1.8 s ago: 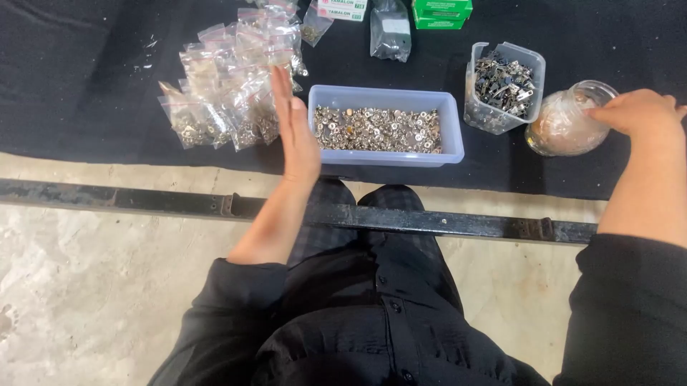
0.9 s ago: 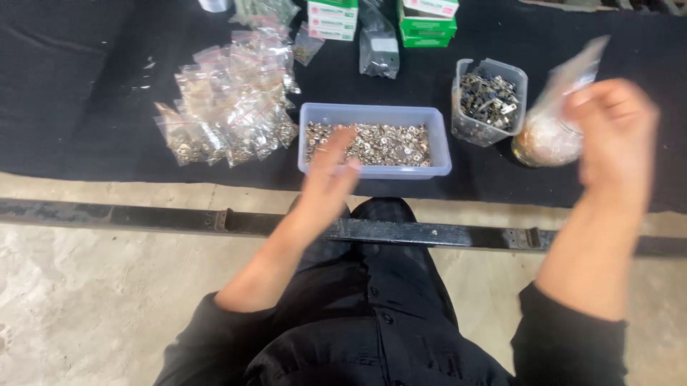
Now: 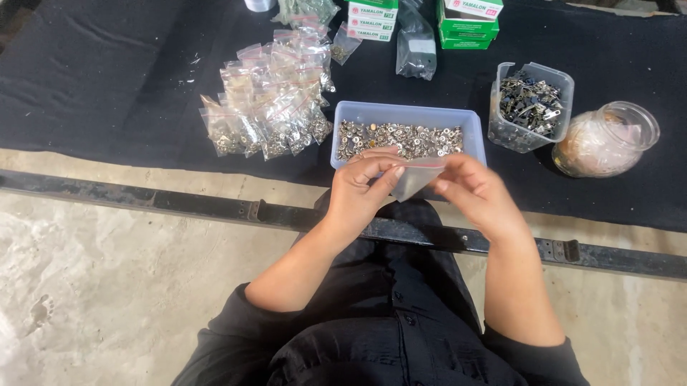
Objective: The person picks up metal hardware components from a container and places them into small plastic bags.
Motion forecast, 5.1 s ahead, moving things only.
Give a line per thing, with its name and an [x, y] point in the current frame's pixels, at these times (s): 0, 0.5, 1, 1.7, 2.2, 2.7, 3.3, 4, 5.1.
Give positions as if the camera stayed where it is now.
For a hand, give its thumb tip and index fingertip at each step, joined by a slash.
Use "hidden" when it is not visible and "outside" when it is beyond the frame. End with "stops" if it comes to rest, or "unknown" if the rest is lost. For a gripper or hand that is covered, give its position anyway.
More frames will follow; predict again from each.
small clear zip bag: [416, 176] [408, 194] [413, 199] [404, 246] [390, 251] [401, 197] [353, 103] [361, 111] [390, 114]
left hand: [402, 170]/[406, 169] [414, 182]/[400, 181] [413, 199]/[415, 191] [404, 269]/[419, 247] [404, 271]/[409, 254] [411, 217]/[419, 203] [365, 111]/[352, 87] [376, 120]/[361, 90] [405, 129]/[390, 98]
right hand: [435, 183]/[432, 164] [426, 188]/[430, 171] [416, 212]/[414, 199] [401, 269]/[410, 269] [390, 267]/[428, 273] [414, 221]/[410, 200] [438, 143]/[433, 130] [406, 150]/[399, 150] [421, 141]/[419, 132]

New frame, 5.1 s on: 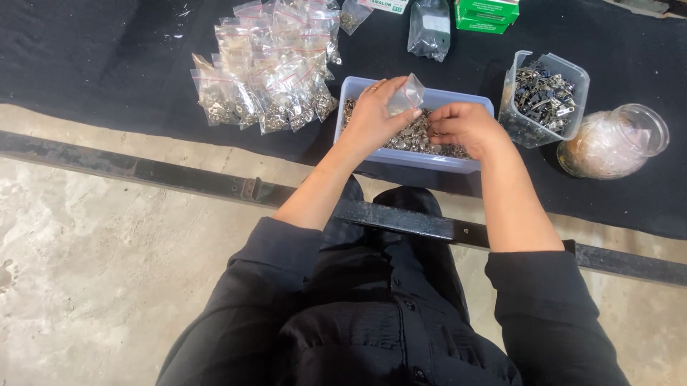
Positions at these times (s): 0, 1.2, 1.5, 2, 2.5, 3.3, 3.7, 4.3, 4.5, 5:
small clear zip bag: [405, 96] [411, 105] [412, 105] [410, 106] [394, 85] [408, 101] [405, 103] [419, 95] [419, 96] [407, 118]
pinch of silver metal fasteners: [428, 127] [434, 93] [430, 90] hidden hidden hidden hidden hidden hidden hidden
left hand: [419, 115]/[407, 79] [416, 123]/[410, 97] [416, 125]/[411, 96] [417, 124]/[412, 97] [407, 95]/[394, 72] [417, 118]/[409, 86] [417, 118]/[411, 90] [418, 121]/[424, 116] [420, 126]/[422, 118] [398, 103]/[405, 106]
right hand: [432, 128]/[430, 119] [432, 102]/[421, 92] [429, 98]/[417, 91] [431, 99]/[412, 98] [429, 141]/[422, 110] [435, 91]/[432, 82] [443, 97]/[418, 88] [426, 78]/[426, 56] [432, 89]/[433, 86] [429, 112]/[431, 105]

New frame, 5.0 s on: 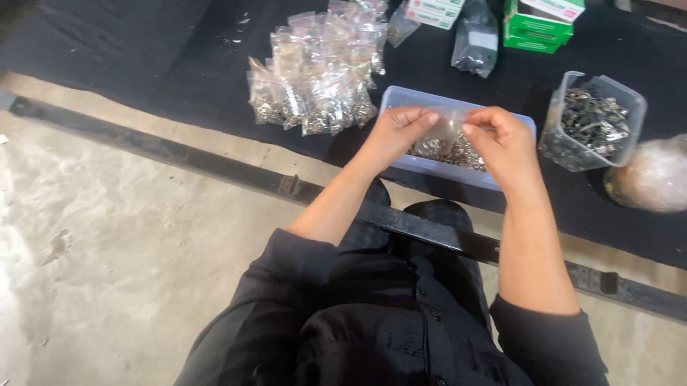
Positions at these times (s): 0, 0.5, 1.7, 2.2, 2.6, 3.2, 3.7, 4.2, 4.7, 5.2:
small clear zip bag: [442, 131] [351, 85] [382, 43] [385, 52] stops
small clear zip bag: hidden hidden hidden hidden hidden outside [681, 120] [478, 139] [474, 141] [468, 166]
left hand: [435, 116]/[442, 119] [340, 56]/[347, 65] [381, 40]/[381, 13] [434, 123]/[443, 88] [433, 121]/[444, 95] [431, 122]/[438, 106] [439, 121]/[448, 103] [458, 126]/[462, 131] [443, 131]/[447, 121] [478, 191]/[484, 136]
right hand: [465, 127]/[468, 120] [511, 157]/[507, 151] [490, 183]/[484, 179] [559, 173]/[565, 170] outside outside outside [505, 149]/[502, 140] [496, 151]/[484, 161] [471, 173]/[476, 182]

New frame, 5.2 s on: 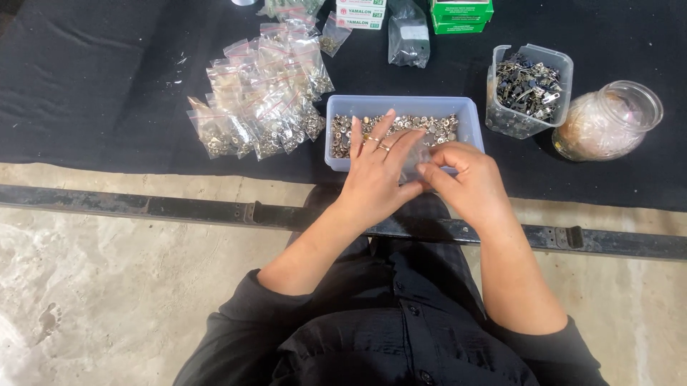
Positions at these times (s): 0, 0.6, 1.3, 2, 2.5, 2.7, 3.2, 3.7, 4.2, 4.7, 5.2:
small clear zip bag: [414, 161] [415, 160] [401, 167] [409, 164] [413, 151] [404, 156] [409, 188] [409, 198] [405, 196] [404, 200] [364, 93]
left hand: [430, 182]/[420, 130] [424, 180]/[421, 137] [419, 199]/[412, 149] [422, 199]/[409, 128] [411, 167]/[406, 168] [399, 168]/[397, 170] [409, 189]/[402, 200] [411, 193]/[403, 206] [421, 223]/[433, 192] [417, 225]/[427, 204] [376, 99]/[372, 79]
right hand: [419, 167]/[425, 174] [418, 169]/[425, 179] [434, 179]/[431, 155] [421, 173]/[422, 178] [419, 168]/[421, 174] [417, 167]/[426, 157] [405, 199]/[402, 187] [413, 214]/[413, 210] [422, 214]/[417, 210] [420, 217]/[407, 214] [415, 136]/[407, 121]

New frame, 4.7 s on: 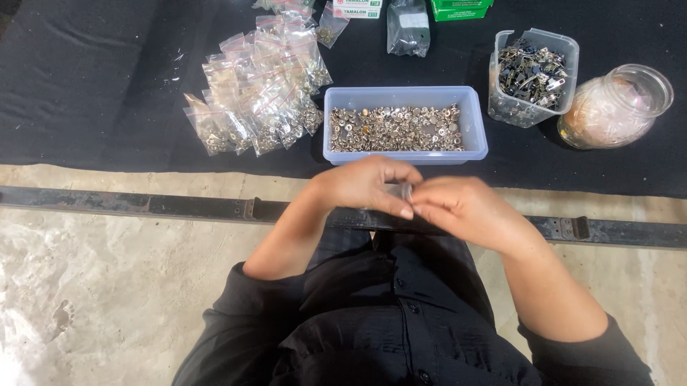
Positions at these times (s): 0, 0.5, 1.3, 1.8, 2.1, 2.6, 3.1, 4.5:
small clear zip bag: [400, 193] [358, 84] [373, 108] [381, 117] [382, 120] [381, 118] [382, 116] [364, 106]
pinch of silver metal fasteners: hidden hidden hidden [416, 117] [414, 110] [397, 105] [388, 108] hidden
left hand: [414, 218]/[424, 196] [370, 90]/[365, 69] [390, 123]/[381, 92] [393, 137]/[386, 103] [392, 140]/[387, 108] [394, 136]/[385, 107] [396, 135]/[383, 107] [382, 115]/[367, 90]
right hand: [417, 210]/[404, 207] [412, 126]/[404, 112] [404, 142]/[401, 133] [414, 119]/[411, 107] [414, 113]/[408, 98] [398, 109]/[392, 97] [397, 110]/[383, 97] [388, 150]/[384, 130]

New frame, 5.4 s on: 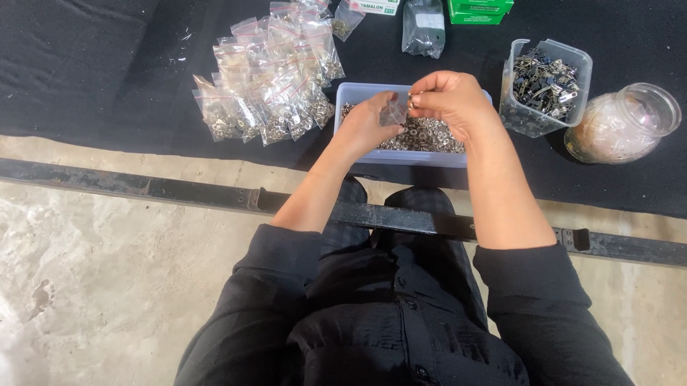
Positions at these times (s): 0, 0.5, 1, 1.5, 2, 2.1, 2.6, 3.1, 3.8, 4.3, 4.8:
small clear zip bag: [393, 112] [392, 111] [393, 112] [387, 103] [380, 92] [386, 96] [393, 109] [395, 111] [389, 101] [404, 130] [424, 129]
pinch of silver metal fasteners: [411, 102] [397, 99] hidden hidden hidden hidden hidden hidden hidden hidden hidden
left hand: [400, 133]/[393, 97] [402, 132]/[394, 99] [402, 131]/[395, 100] [402, 116]/[394, 89] [391, 105]/[389, 82] [397, 115]/[388, 83] [401, 127]/[397, 93] [404, 129]/[400, 96] [395, 107]/[390, 73] [400, 114]/[412, 81] [404, 115]/[413, 96]
right hand: [412, 102]/[413, 90] [408, 105]/[403, 93] [414, 100]/[400, 91] [418, 112]/[407, 107] [422, 138]/[411, 138] [420, 136]/[412, 134] [424, 145]/[415, 138] [419, 104]/[418, 102] [415, 106]/[406, 69] [417, 102]/[420, 104] [439, 123]/[436, 122]

